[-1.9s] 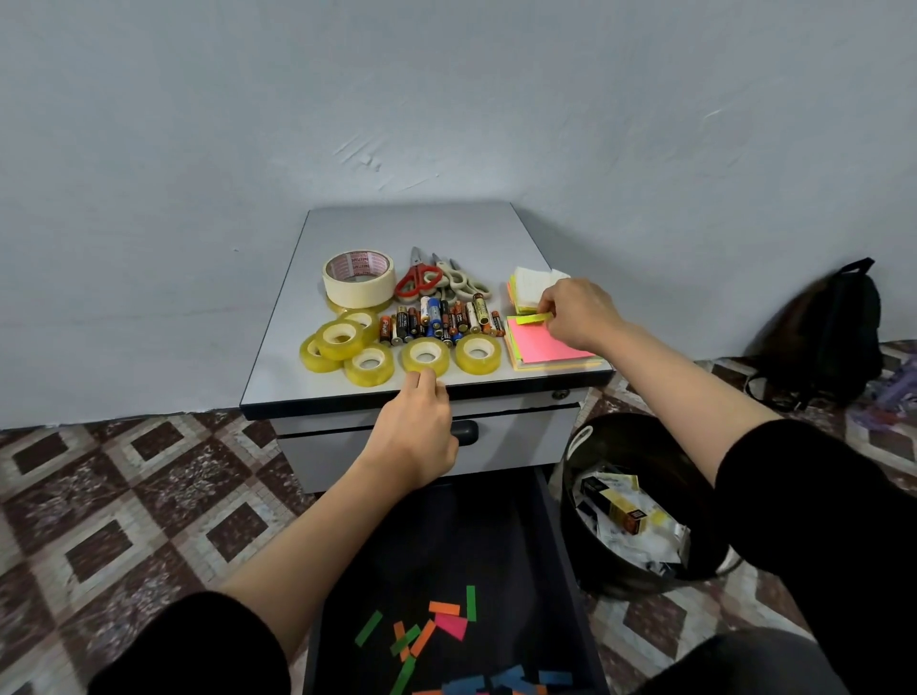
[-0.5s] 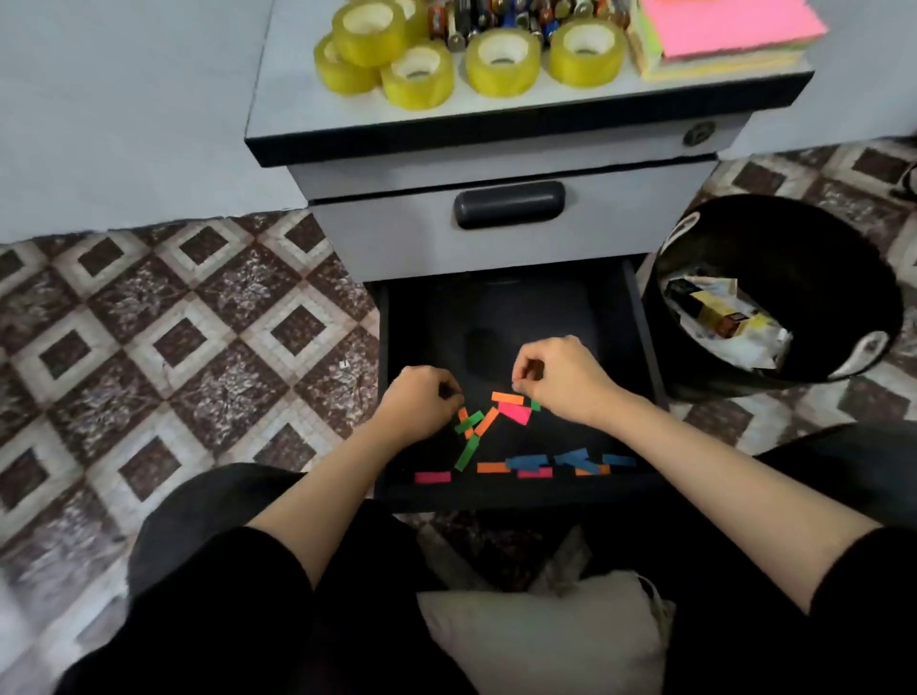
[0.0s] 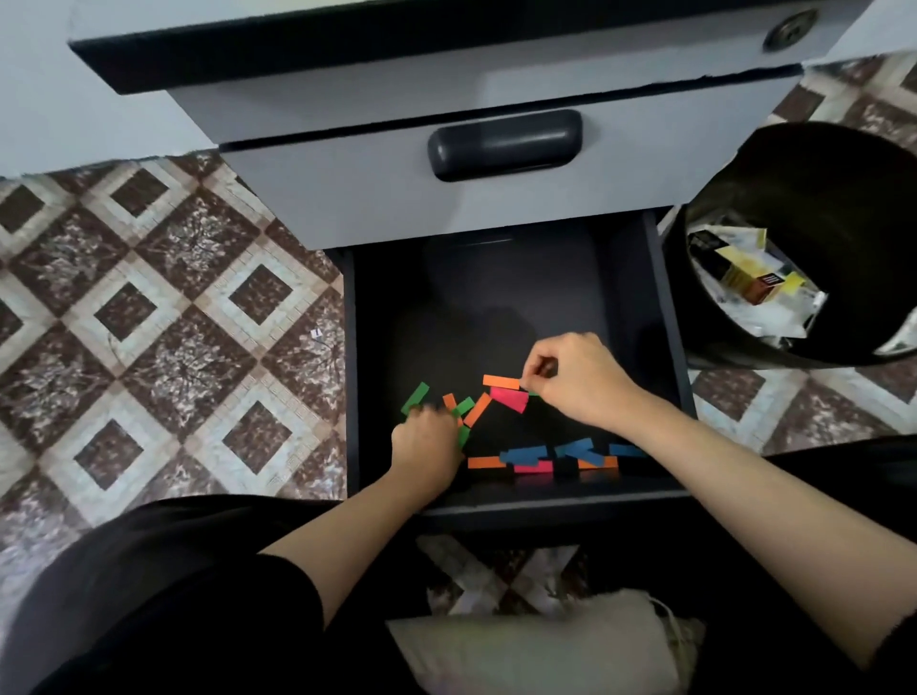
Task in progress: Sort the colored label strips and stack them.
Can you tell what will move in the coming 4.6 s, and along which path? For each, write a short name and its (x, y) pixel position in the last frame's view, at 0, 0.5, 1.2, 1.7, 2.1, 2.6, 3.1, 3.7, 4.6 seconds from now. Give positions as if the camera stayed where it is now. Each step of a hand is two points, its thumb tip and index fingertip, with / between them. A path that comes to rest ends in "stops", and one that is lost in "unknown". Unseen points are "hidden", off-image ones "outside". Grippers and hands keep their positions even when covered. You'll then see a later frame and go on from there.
green label strips: (464, 407) (464, 407) (470, 417) (470, 392) (443, 342) (427, 337) (402, 338) (402, 337) (525, 339)
green label strip: (535, 382) (535, 382) (528, 374) (524, 380) (527, 377) (506, 378) hidden hidden hidden
left hand: (457, 440)/(443, 418) (451, 430)/(449, 423) (455, 417)/(459, 401) (463, 400)/(460, 387) (440, 354)/(434, 342) (423, 350)/(417, 338) (397, 344)/(394, 335) (397, 345)/(393, 335) (526, 356)/(521, 349)
right hand: (523, 377)/(520, 383) (563, 378)/(557, 379) (539, 380)/(542, 376) (531, 387)/(534, 375) (534, 388)/(544, 375) (528, 381)/(518, 366) (443, 392)/(428, 401) (436, 407)/(423, 394) (534, 342)/(539, 338)

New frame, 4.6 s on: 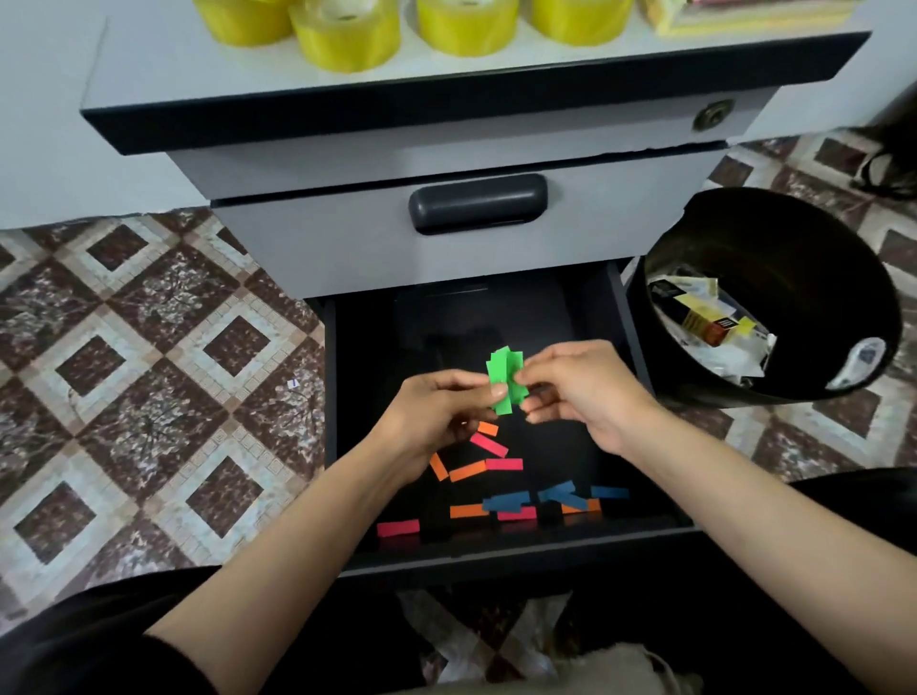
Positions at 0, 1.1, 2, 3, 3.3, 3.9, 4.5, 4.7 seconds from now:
green label strips: (504, 378) (505, 370) (498, 378) (486, 369) (497, 367) (512, 373) (695, 197) (758, 67)
left hand: (506, 395)/(501, 388) (468, 363)/(472, 333) (489, 391)/(488, 368) (474, 384)/(478, 364) (482, 376)/(486, 369) (514, 389)/(511, 353) (712, 219)/(675, 161) (699, 112)/(617, 30)
right hand: (513, 382)/(517, 377) (500, 372)/(492, 360) (487, 386)/(482, 372) (514, 376)/(504, 366) (495, 368)/(479, 343) (525, 380)/(501, 355) (747, 199)/(701, 145) (844, 55)/(774, 23)

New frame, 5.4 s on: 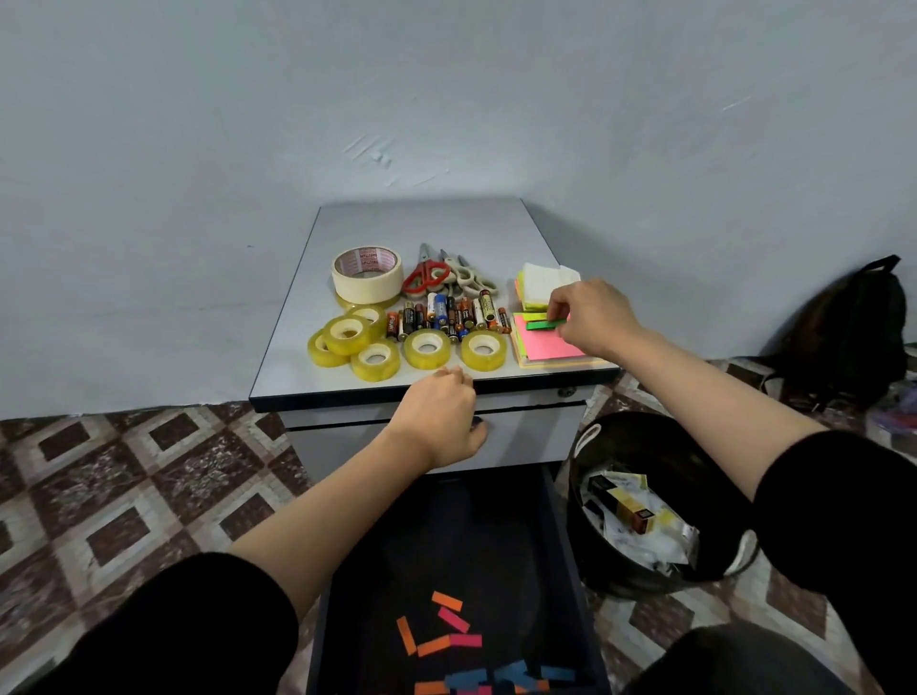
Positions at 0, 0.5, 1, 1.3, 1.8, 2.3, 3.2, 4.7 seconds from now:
orange label strips: (447, 600) (447, 600) (447, 600) (447, 600) (447, 600) (444, 598) (476, 578) (488, 651)
orange label strip: (405, 635) (405, 635) (405, 635) (405, 635) (405, 635) (408, 649) hidden (432, 637)
blue label strips: (513, 674) (513, 674) (513, 674) (513, 674) (513, 674) (513, 674) (513, 674) (481, 637)
left hand: (493, 411)/(469, 377) (493, 410)/(470, 376) (458, 416)/(461, 381) (403, 553)/(410, 543) (400, 617)/(410, 608) (405, 631)/(411, 625) (428, 642)/(431, 628) (424, 625)/(427, 621)
right hand: (571, 319)/(548, 315) (566, 315)/(548, 310) (527, 408)/(520, 410) (491, 531)/(487, 538) (456, 608)/(453, 613) (446, 604)/(453, 585) (478, 582)/(478, 567) (495, 642)/(493, 643)

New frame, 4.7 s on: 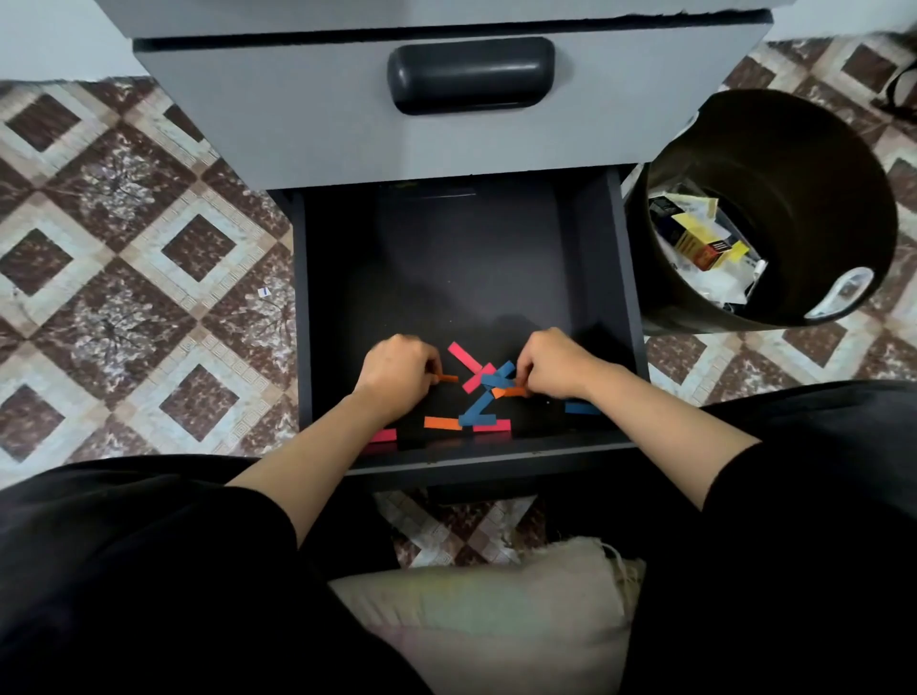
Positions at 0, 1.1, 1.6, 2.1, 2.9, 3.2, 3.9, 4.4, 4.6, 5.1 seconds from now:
orange label strips: (509, 391) hidden (505, 386) (508, 387) (507, 385) (506, 384) (494, 304) (478, 260) (481, 250) (490, 249)
orange label strip: (444, 378) (444, 383) (445, 426) (452, 426) (448, 428) (447, 430) hidden hidden hidden hidden
blue label strips: (499, 377) (507, 344) stops
left hand: (434, 367)/(437, 363) (434, 373)/(437, 369) (445, 405)/(457, 392) (449, 403)/(451, 397) (442, 406)/(442, 403) (447, 406)/(440, 405) (487, 314)/(484, 307) (474, 251)/(480, 253) (473, 247)/(486, 246) (490, 238)/(500, 239)
right hand: (518, 384)/(514, 384) (548, 357)/(482, 335) (504, 382)/(505, 373) (504, 382)/(510, 376) (517, 379)/(509, 374) (519, 380)/(510, 377) (519, 321)/(519, 305) (498, 278)/(497, 266) (500, 256)/(497, 247) (502, 259)/(495, 256)

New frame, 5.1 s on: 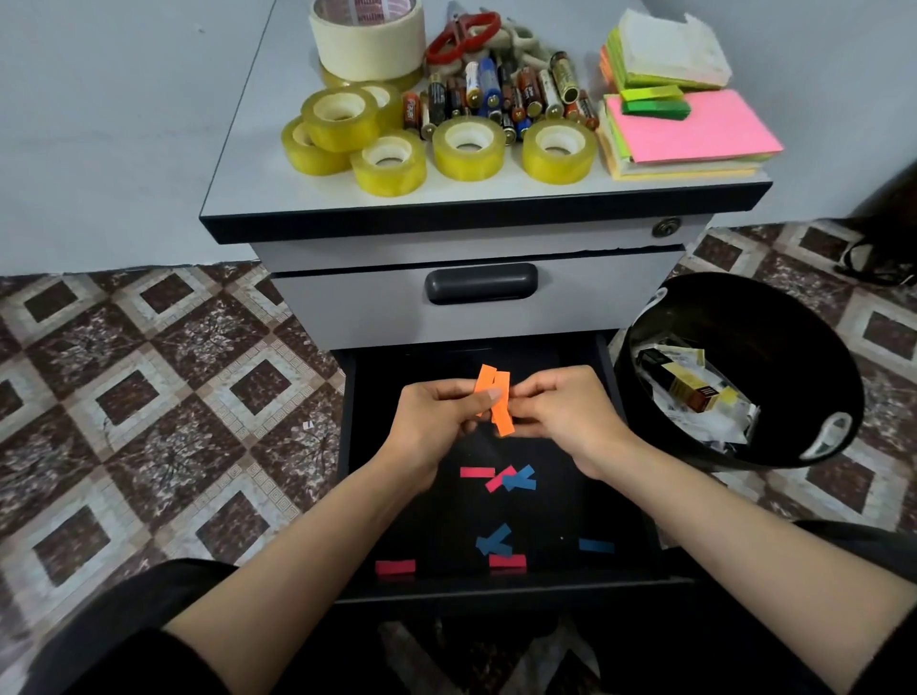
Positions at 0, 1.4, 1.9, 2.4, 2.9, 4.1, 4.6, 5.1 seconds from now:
orange label strips: (494, 398) (493, 393) (504, 383) (508, 384) (495, 407) (493, 411) (489, 420) (527, 376)
left hand: (495, 390)/(502, 390) (489, 380)/(486, 380) (490, 379)/(496, 372) (493, 388)/(500, 383) (497, 411)/(500, 391) (497, 402)/(492, 404) (485, 415)/(482, 412) (524, 372)/(516, 361)
right hand: (505, 405)/(499, 404) (495, 387)/(487, 388) (510, 390)/(504, 383) (506, 391)/(496, 383) (500, 408)/(503, 396) (499, 413)/(493, 393) (503, 410)/(493, 411) (546, 377)/(525, 359)

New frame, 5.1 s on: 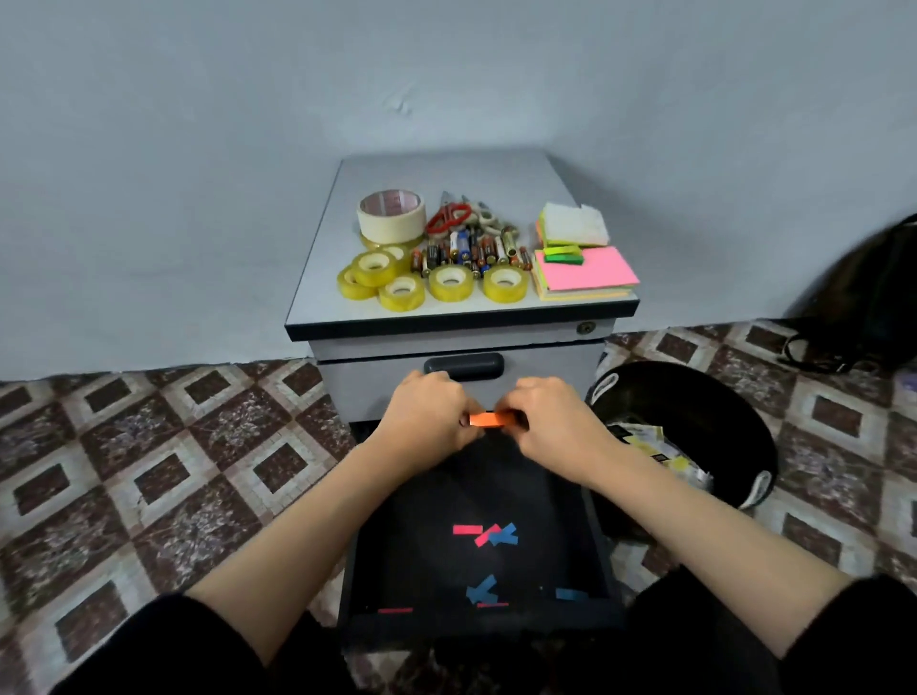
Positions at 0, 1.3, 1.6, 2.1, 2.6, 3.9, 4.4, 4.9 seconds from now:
orange label strips: (490, 418) (570, 259) (570, 259) (570, 257) (570, 257) hidden hidden hidden
pink label strip: (394, 610) (394, 610) (394, 610) (394, 610) (394, 610) (408, 611) (440, 569) (460, 544)
pink label strip: (491, 605) (491, 605) (491, 605) (491, 605) (491, 605) (491, 601) (489, 575) (465, 538)
left hand: (487, 413)/(484, 409) (484, 329)/(486, 301) (483, 330)/(485, 302) (485, 338)/(486, 320) (407, 513)/(396, 514) (404, 587)/(406, 591) (445, 563)/(445, 561) (459, 540)/(457, 535)
right hand: (500, 416)/(488, 407) (597, 258)/(579, 250) (596, 257)/(581, 245) (586, 267)/(580, 266) (489, 489)/(489, 492) (510, 588)/(506, 587) (511, 565)/(503, 574) (474, 551)/(467, 547)

